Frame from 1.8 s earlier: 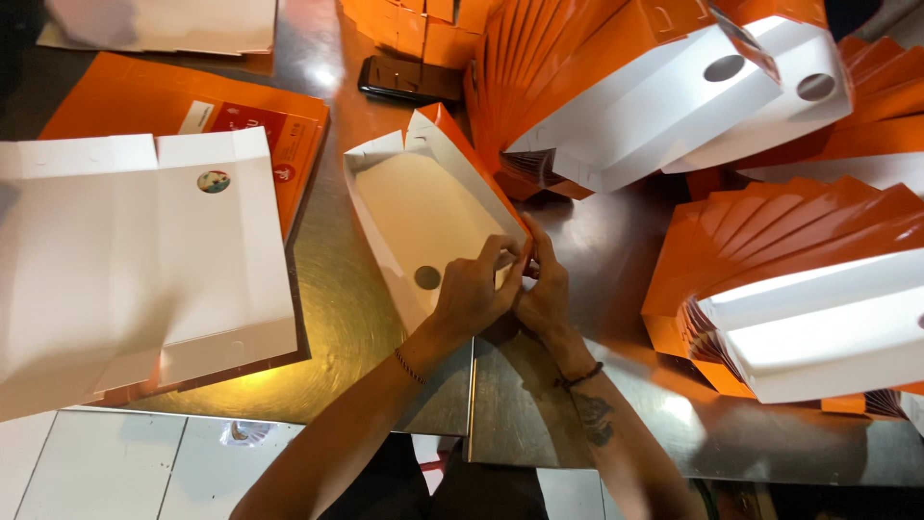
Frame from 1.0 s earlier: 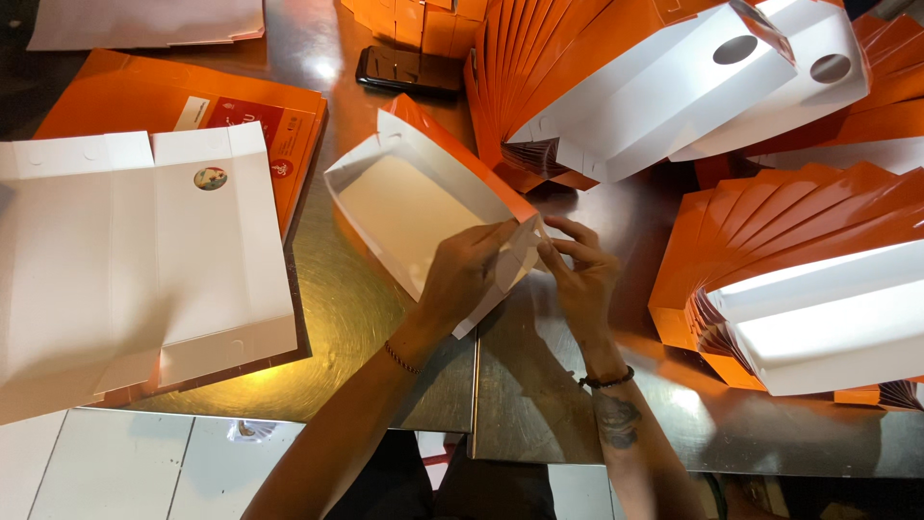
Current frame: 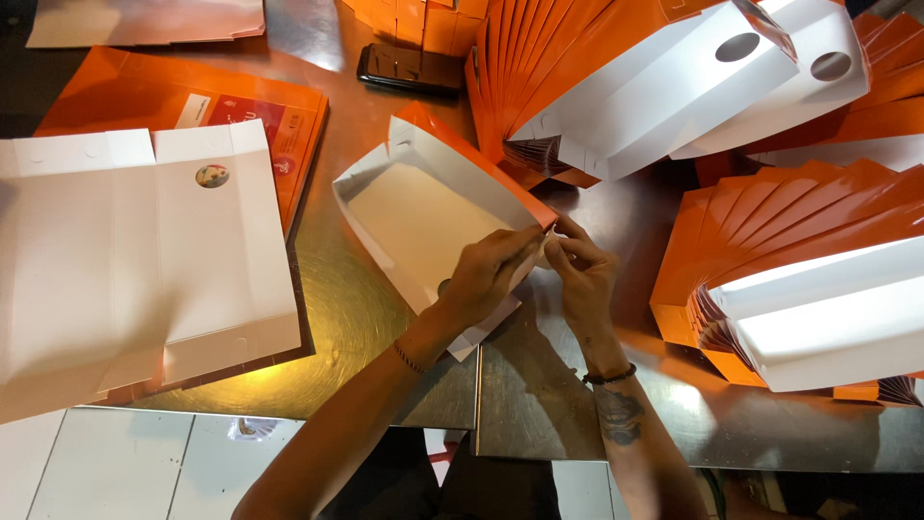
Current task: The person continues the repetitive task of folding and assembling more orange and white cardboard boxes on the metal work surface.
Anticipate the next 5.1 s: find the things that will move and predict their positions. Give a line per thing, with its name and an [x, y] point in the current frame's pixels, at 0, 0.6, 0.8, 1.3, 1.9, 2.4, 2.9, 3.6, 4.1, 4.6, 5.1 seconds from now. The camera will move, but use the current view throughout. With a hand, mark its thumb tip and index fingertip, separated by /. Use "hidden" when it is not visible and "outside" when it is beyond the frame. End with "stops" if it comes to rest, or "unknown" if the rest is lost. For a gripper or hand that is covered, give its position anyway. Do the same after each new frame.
orange and white cardboard box: [439, 221] [426, 241] [438, 246] [440, 251] [427, 236] [440, 217] [434, 216] [428, 205] [447, 224] [432, 223] [427, 225]
left hand: [526, 256]/[543, 237] [532, 255]/[530, 256] [530, 266]/[530, 268] [537, 276]/[542, 274] [517, 273]/[524, 262] [508, 279]/[513, 265] [507, 252]/[507, 253] [504, 241]/[510, 226] [513, 267]/[517, 259] [502, 251]/[499, 256] [504, 251]/[505, 249]
right hand: [542, 247]/[541, 247] [525, 267]/[541, 255] [522, 287]/[542, 230] [527, 285]/[534, 234] [510, 272]/[521, 236] [519, 258]/[534, 222] [522, 253]/[540, 214] [519, 262]/[533, 234] [513, 262]/[545, 222] [518, 255]/[527, 246] [508, 269]/[507, 259]

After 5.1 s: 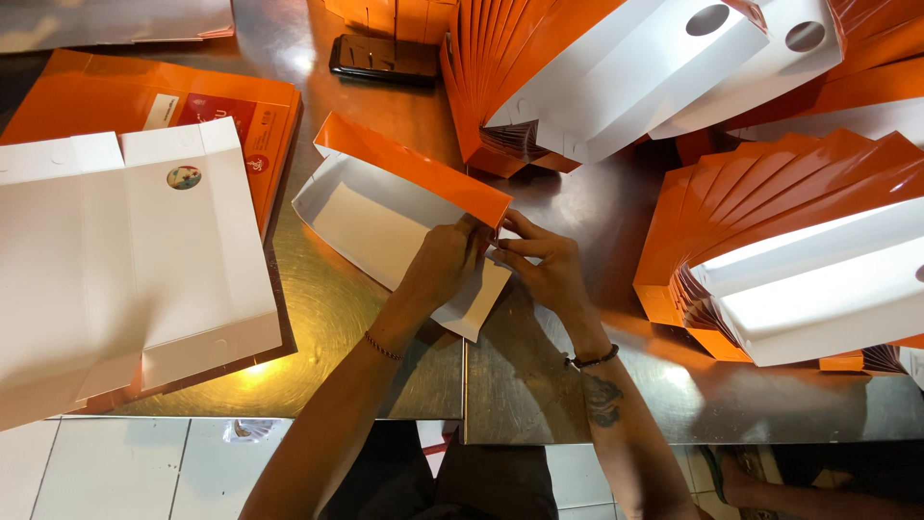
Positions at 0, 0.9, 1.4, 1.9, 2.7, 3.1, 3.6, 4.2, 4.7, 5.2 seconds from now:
orange and white cardboard box: [404, 217] [402, 216] [405, 218] [411, 206] [489, 129] [572, 111] [432, 138] [431, 137] [438, 142] [431, 159]
left hand: [483, 239]/[485, 237] [476, 266]/[470, 271] [499, 262]/[467, 284] [499, 264]/[474, 271] [494, 302]/[531, 234] [500, 240]/[512, 240] [504, 221]/[501, 239] [496, 224]/[503, 221] [508, 239]/[507, 231] [521, 239]/[512, 229]
right hand: [488, 257]/[486, 247] [487, 275]/[482, 268] [487, 267]/[492, 261] [488, 267]/[509, 231] [559, 230]/[591, 196] [598, 231]/[643, 226] [500, 263]/[515, 210] [505, 250]/[513, 231] [520, 241]/[517, 236] [519, 244]/[519, 236]

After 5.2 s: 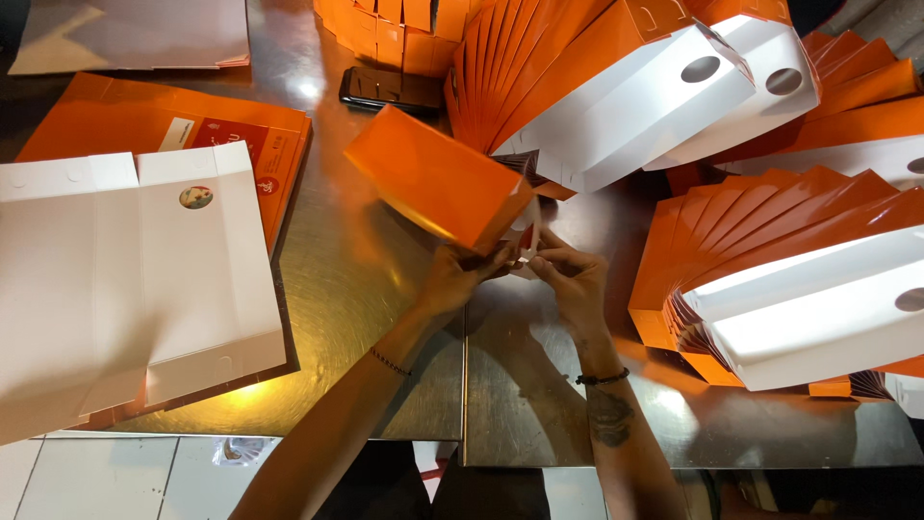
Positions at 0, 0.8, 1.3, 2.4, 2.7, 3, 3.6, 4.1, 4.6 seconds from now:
orange and white cardboard box: [440, 185] [421, 196] [431, 203] [484, 194] [590, 242] [578, 252] [586, 272] [609, 280] [418, 199]
left hand: [524, 263]/[515, 253] [516, 267]/[505, 256] [507, 286]/[500, 290] [523, 313]/[515, 257] [534, 346]/[534, 258] [510, 320]/[528, 276] [533, 300]/[568, 286] [543, 333]/[557, 287] [403, 269]/[427, 251]
right hand: [522, 268]/[522, 260] [508, 280]/[512, 274] [499, 287]/[521, 279] [503, 285]/[528, 310] [529, 284]/[538, 244] [529, 290]/[542, 298] [535, 302]/[535, 296] [537, 311]/[516, 293] [474, 349]/[477, 320]

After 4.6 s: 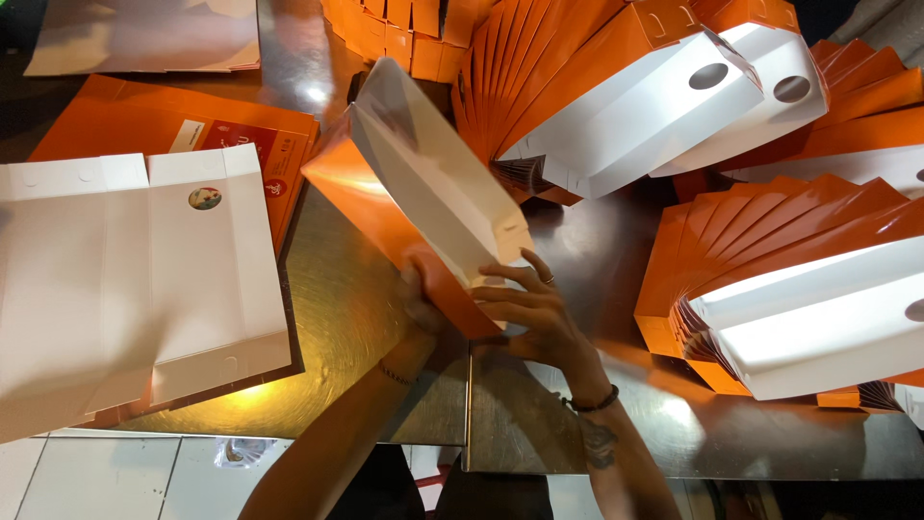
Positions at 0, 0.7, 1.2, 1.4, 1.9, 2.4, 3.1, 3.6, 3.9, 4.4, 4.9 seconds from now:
orange and white cardboard box: [422, 202] [744, 201] [722, 149] [680, 110] [648, 127] stops
orange and white cardboard box: [137, 283] [137, 283] [137, 283] [137, 283] [137, 283] [132, 278] [195, 294] [392, 255] [388, 276] [439, 259] [449, 259]
left hand: [406, 272]/[430, 254] [499, 246]/[511, 187] [501, 251]/[508, 200] [500, 249]/[501, 208] [505, 248]/[506, 217] [313, 348]/[240, 312] [354, 322]/[344, 335] [483, 225]/[497, 231] [481, 225]/[498, 233] [489, 233]/[507, 231] [508, 254]/[518, 232]
right hand: [477, 352]/[480, 323] [591, 293]/[575, 286] [587, 171]/[560, 172] [556, 142]/[533, 152] [531, 234]/[522, 248] [506, 279]/[482, 285] [339, 387]/[344, 302] [516, 242]/[510, 235] [526, 248]/[529, 243] [542, 258]/[529, 267] [540, 253]/[532, 253]

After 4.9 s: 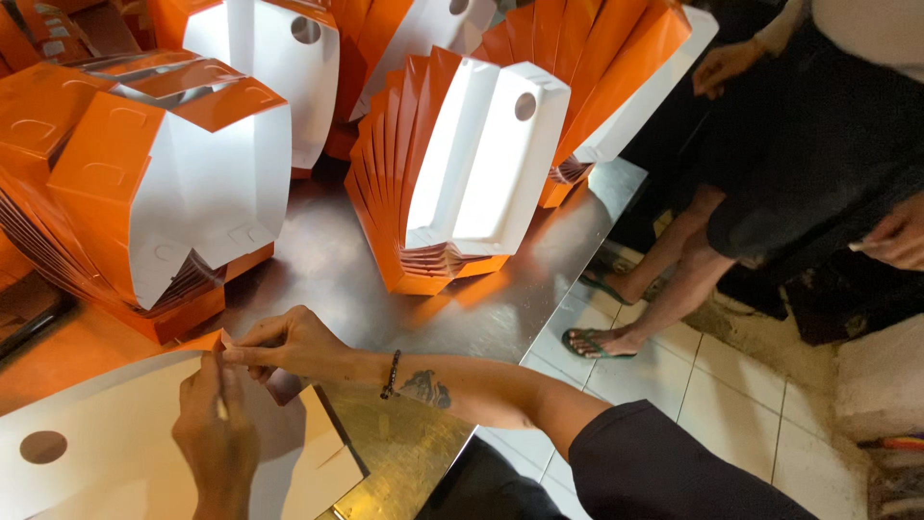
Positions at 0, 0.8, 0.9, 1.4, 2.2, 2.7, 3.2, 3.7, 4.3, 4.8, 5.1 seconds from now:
orange and white cardboard box: [173, 448] [146, 494] [127, 511] [70, 504] [15, 507] outside outside outside outside outside outside
left hand: [224, 380]/[214, 353] [239, 391]/[234, 381] [253, 402]/[237, 375] [232, 391]/[219, 374] [167, 394]/[164, 383] [148, 405]/[152, 391] [188, 424]/[192, 425] [191, 415]/[188, 394] [197, 391]/[213, 389] [214, 407]/[204, 375] [170, 394]/[123, 397]
right hand: [229, 366]/[228, 369] [228, 395]/[200, 351] [222, 387]/[200, 356] [232, 398]/[211, 359] [224, 385]/[226, 364] [231, 365]/[229, 360] [240, 340]/[244, 343] [217, 371]/[224, 378] [209, 379]/[217, 388] [220, 393]/[223, 383] [229, 404]/[237, 379]

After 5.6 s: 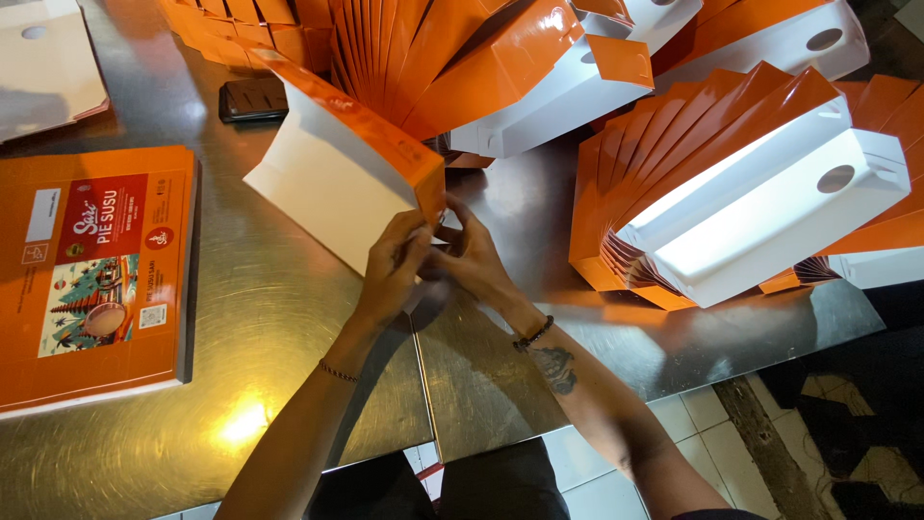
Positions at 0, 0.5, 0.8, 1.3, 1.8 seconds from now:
orange and white cardboard box: [349, 162] [393, 125] [275, 139] [269, 238] [293, 206]
left hand: [430, 237]/[439, 225] [429, 244]/[432, 238] [397, 219]/[398, 214] [350, 226]/[335, 213] [362, 220]/[341, 217]
right hand: [419, 258]/[435, 196] [457, 235]/[485, 173] [468, 221]/[467, 184] [420, 256]/[433, 247] [427, 250]/[442, 232]

